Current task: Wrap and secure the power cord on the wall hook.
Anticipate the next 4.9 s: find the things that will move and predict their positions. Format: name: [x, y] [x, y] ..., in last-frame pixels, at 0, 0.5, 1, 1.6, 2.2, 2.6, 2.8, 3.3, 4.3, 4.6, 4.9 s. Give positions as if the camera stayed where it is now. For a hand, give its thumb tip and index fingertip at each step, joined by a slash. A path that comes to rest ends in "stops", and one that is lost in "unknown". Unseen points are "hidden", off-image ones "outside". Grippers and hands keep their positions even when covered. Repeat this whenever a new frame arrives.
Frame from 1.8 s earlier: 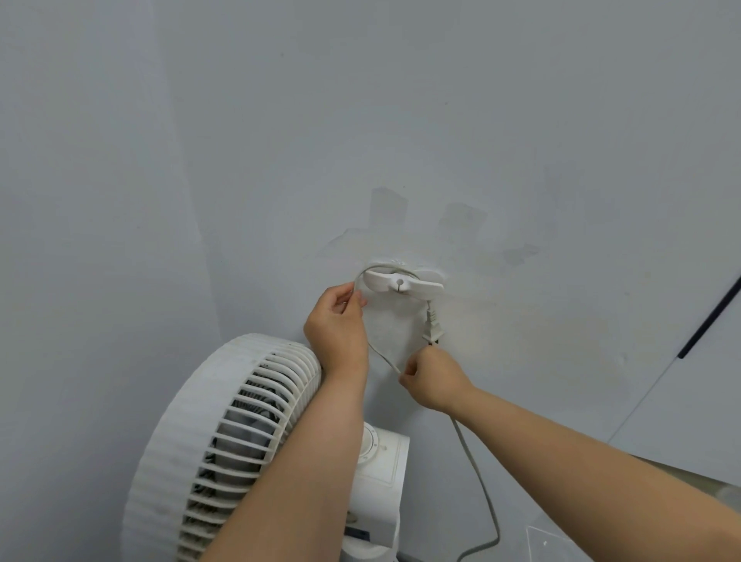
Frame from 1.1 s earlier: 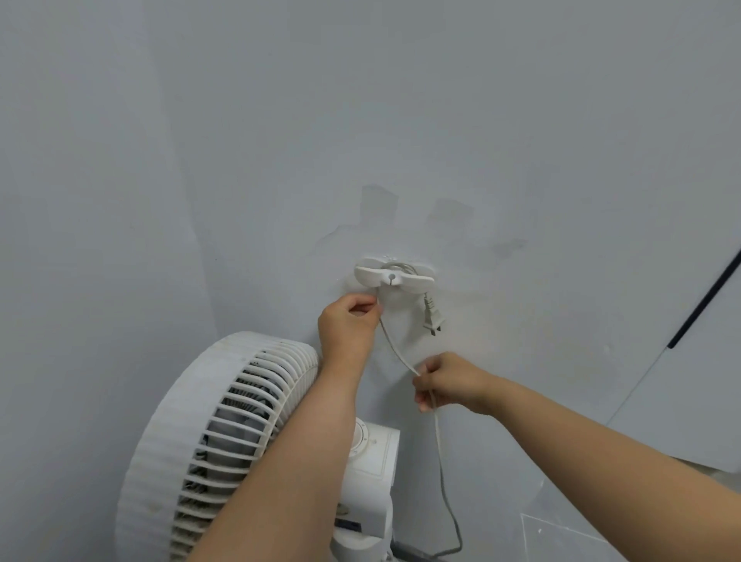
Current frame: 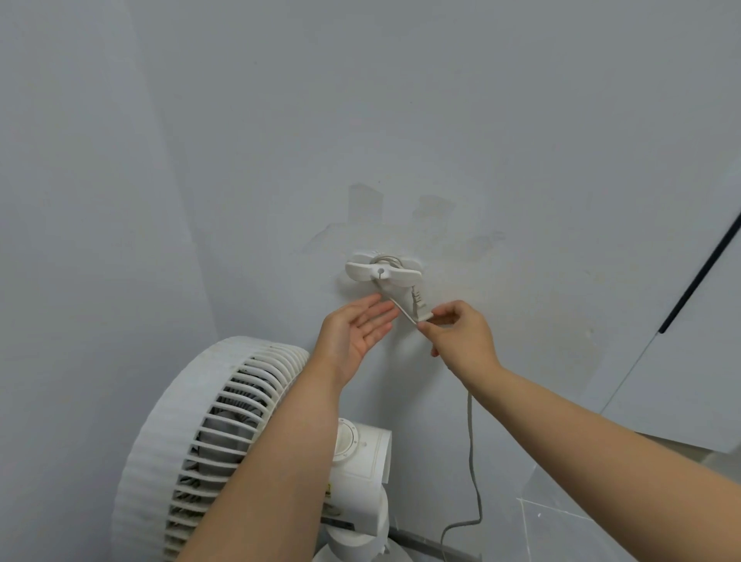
grey-white power cord with plug: [410, 317] [417, 320] [415, 314] [405, 315] [412, 322] [425, 300] [439, 274] [461, 311] [423, 300] stops
left hand: [368, 307]/[383, 294] [383, 301]/[392, 298] [383, 304]/[395, 298] [400, 326]/[395, 309] [379, 314]/[383, 306] [366, 316]/[374, 311] [359, 315]/[367, 308] [360, 313]/[366, 303] [343, 303]/[351, 284] [359, 301]/[347, 259] [358, 296]/[348, 262]
right hand: [418, 320]/[432, 313] [430, 314]/[424, 309] [423, 316]/[420, 321] [409, 315]/[415, 329] [440, 324]/[439, 331] [463, 301]/[460, 311] [472, 266]/[467, 277] [401, 201]/[406, 209] [360, 235]/[358, 244] [364, 239]/[363, 245] [363, 242]/[372, 246]

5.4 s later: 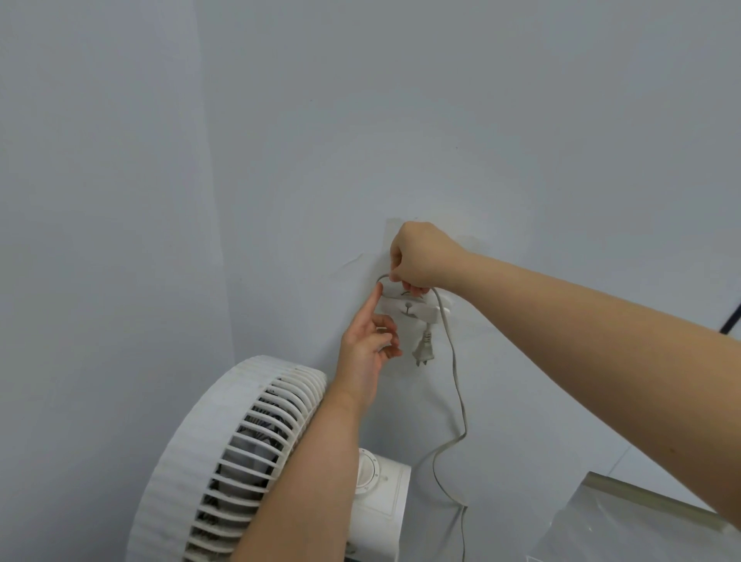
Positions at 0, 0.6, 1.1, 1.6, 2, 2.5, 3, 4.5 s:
grey-white power cord with plug: [450, 340] [447, 348] [450, 384] [387, 345] [381, 347] [397, 355] [412, 355] [428, 350]
left hand: [390, 337]/[382, 285] [384, 347]/[386, 291] [378, 349]/[381, 294] [373, 316]/[377, 311] [369, 329]/[370, 295] [380, 336]/[379, 298] [397, 329]/[386, 296] [394, 325]/[381, 289]
right hand: [395, 273]/[401, 278] [411, 299]/[403, 311] [402, 335]/[403, 350] [396, 346]/[410, 374] [387, 342]/[392, 379] [406, 369]/[397, 385] [420, 369]/[427, 367] [444, 367]/[439, 365]

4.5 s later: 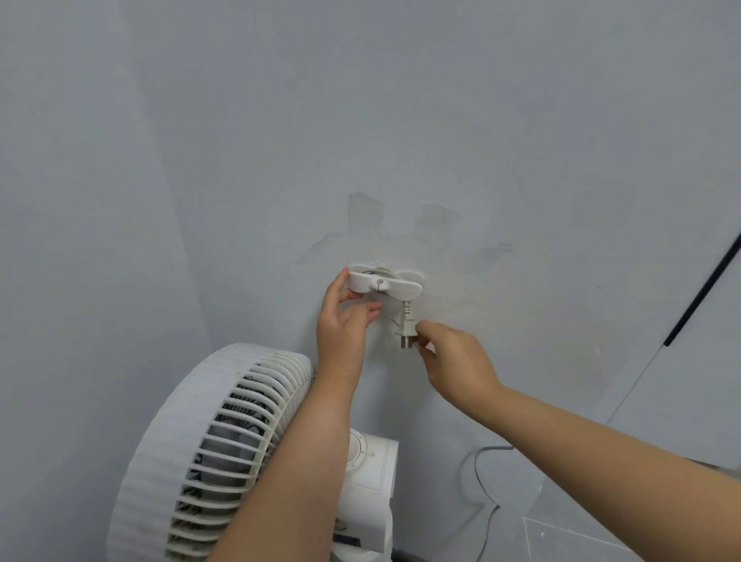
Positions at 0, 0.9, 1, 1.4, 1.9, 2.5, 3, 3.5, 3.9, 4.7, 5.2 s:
grey-white power cord with plug: [406, 328] [398, 318] [407, 320] [440, 276] [438, 239] [439, 215] [417, 223] [429, 194] [430, 182] [382, 275] [386, 318]
left hand: [367, 305]/[351, 268] [395, 324]/[348, 265] [388, 325]/[348, 266] [374, 327]/[342, 276] [380, 307]/[368, 270] [411, 243]/[416, 252] [359, 243]/[368, 246] [387, 214]/[391, 220] [377, 201]/[379, 206] [324, 248]/[326, 239] [335, 283]/[335, 289]
right hand: [423, 344]/[418, 342] [429, 333]/[405, 325] [442, 331]/[426, 323] [487, 278]/[475, 277] [458, 213]/[465, 239] [457, 208]/[469, 228] [480, 250]/[454, 255] [467, 220]/[466, 235] [470, 194]/[477, 217] [419, 275]/[430, 293] [423, 317]/[440, 339]

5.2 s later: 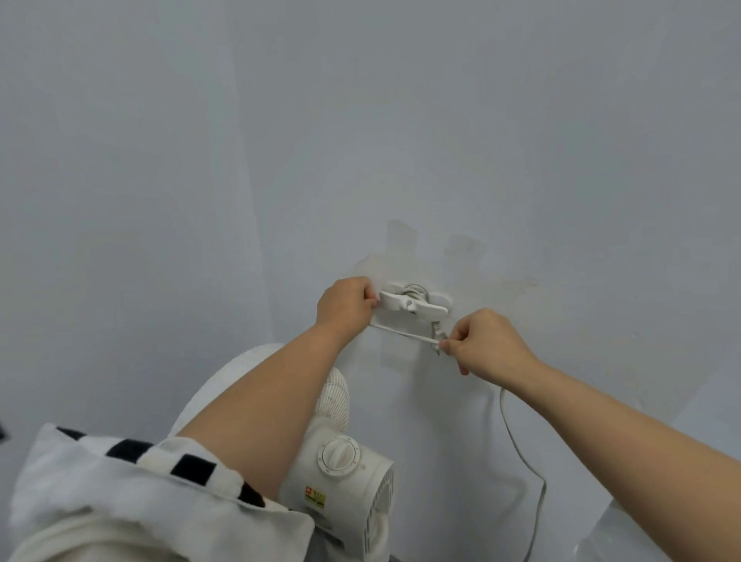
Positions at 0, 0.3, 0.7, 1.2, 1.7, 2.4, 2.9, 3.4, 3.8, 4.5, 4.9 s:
grey-white power cord with plug: [411, 336] [426, 361] [426, 372] [456, 375] [458, 347] [479, 270] [479, 272] [474, 267] [473, 259] [449, 260] [438, 257]
left hand: [372, 298]/[371, 303] [380, 308]/[381, 316] [394, 329]/[399, 329] [443, 345]/[431, 335] [416, 340]/[409, 331] [421, 302]/[410, 301] [446, 300]/[416, 283] [446, 316]/[418, 296] [455, 283]/[418, 297] [412, 269]/[407, 281] [395, 276]/[403, 281]
right hand: [443, 340]/[455, 362] [472, 369]/[476, 388] [448, 373]/[453, 392] [488, 385]/[488, 393] [504, 341]/[507, 345] [516, 253]/[521, 262] [520, 253]/[522, 262] [510, 245]/[513, 254] [501, 237]/[505, 247] [485, 256]/[486, 269] [479, 272]/[475, 291]

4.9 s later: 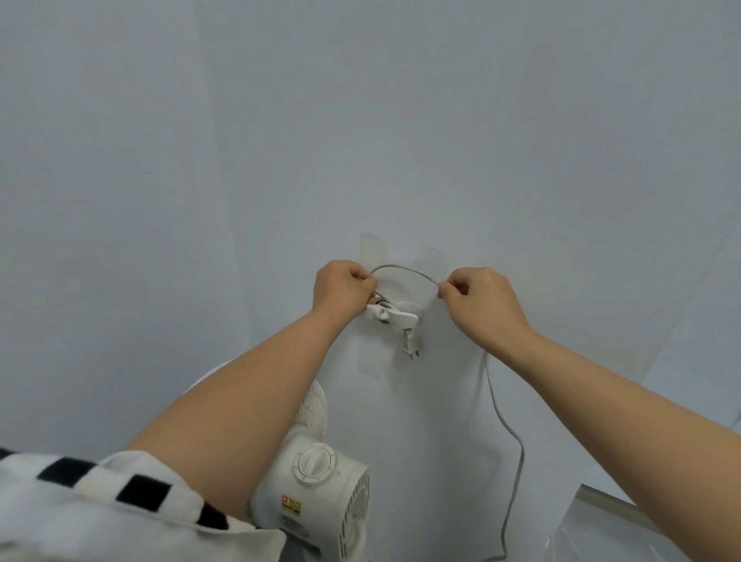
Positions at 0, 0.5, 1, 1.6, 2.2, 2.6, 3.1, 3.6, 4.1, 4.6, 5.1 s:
grey-white power cord with plug: [408, 268] [393, 285] [387, 292] [374, 330] [358, 347] [372, 353] [421, 376] [437, 364] [436, 351] [436, 292] [418, 275]
left hand: [368, 286]/[375, 291] [362, 278]/[359, 294] [356, 286]/[355, 301] [358, 293]/[356, 300] [345, 293]/[352, 290] [353, 304]/[353, 303] [380, 331]/[384, 329] [421, 344]/[412, 346] [398, 346]/[395, 348] [394, 343]/[389, 339] [378, 342]/[373, 303]
right hand: [444, 281]/[442, 299] [427, 310]/[415, 324] [419, 314]/[412, 330] [389, 349]/[389, 361] [383, 369]/[383, 382] [390, 372]/[389, 397] [442, 409]/[438, 425] [465, 387]/[462, 403] [481, 356]/[484, 374] [468, 277]/[470, 296] [445, 271]/[465, 277]

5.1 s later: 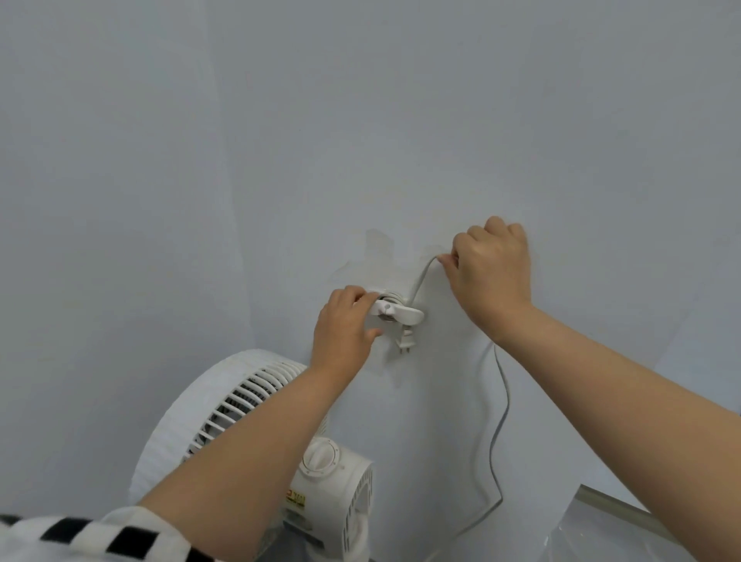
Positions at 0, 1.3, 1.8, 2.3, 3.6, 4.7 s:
grey-white power cord with plug: [424, 272] [427, 274] [433, 306] [393, 324] [401, 368] [436, 285]
left hand: [381, 338]/[377, 300] [413, 276]/[413, 283] [409, 288]/[409, 287] [359, 287]/[356, 287] [383, 328]/[367, 341] [410, 338]/[391, 352]
right hand: [451, 269]/[471, 275] [452, 294]/[439, 303] [440, 331]/[437, 351] [402, 332]/[412, 358] [423, 389]/[431, 401] [459, 267]/[462, 282]

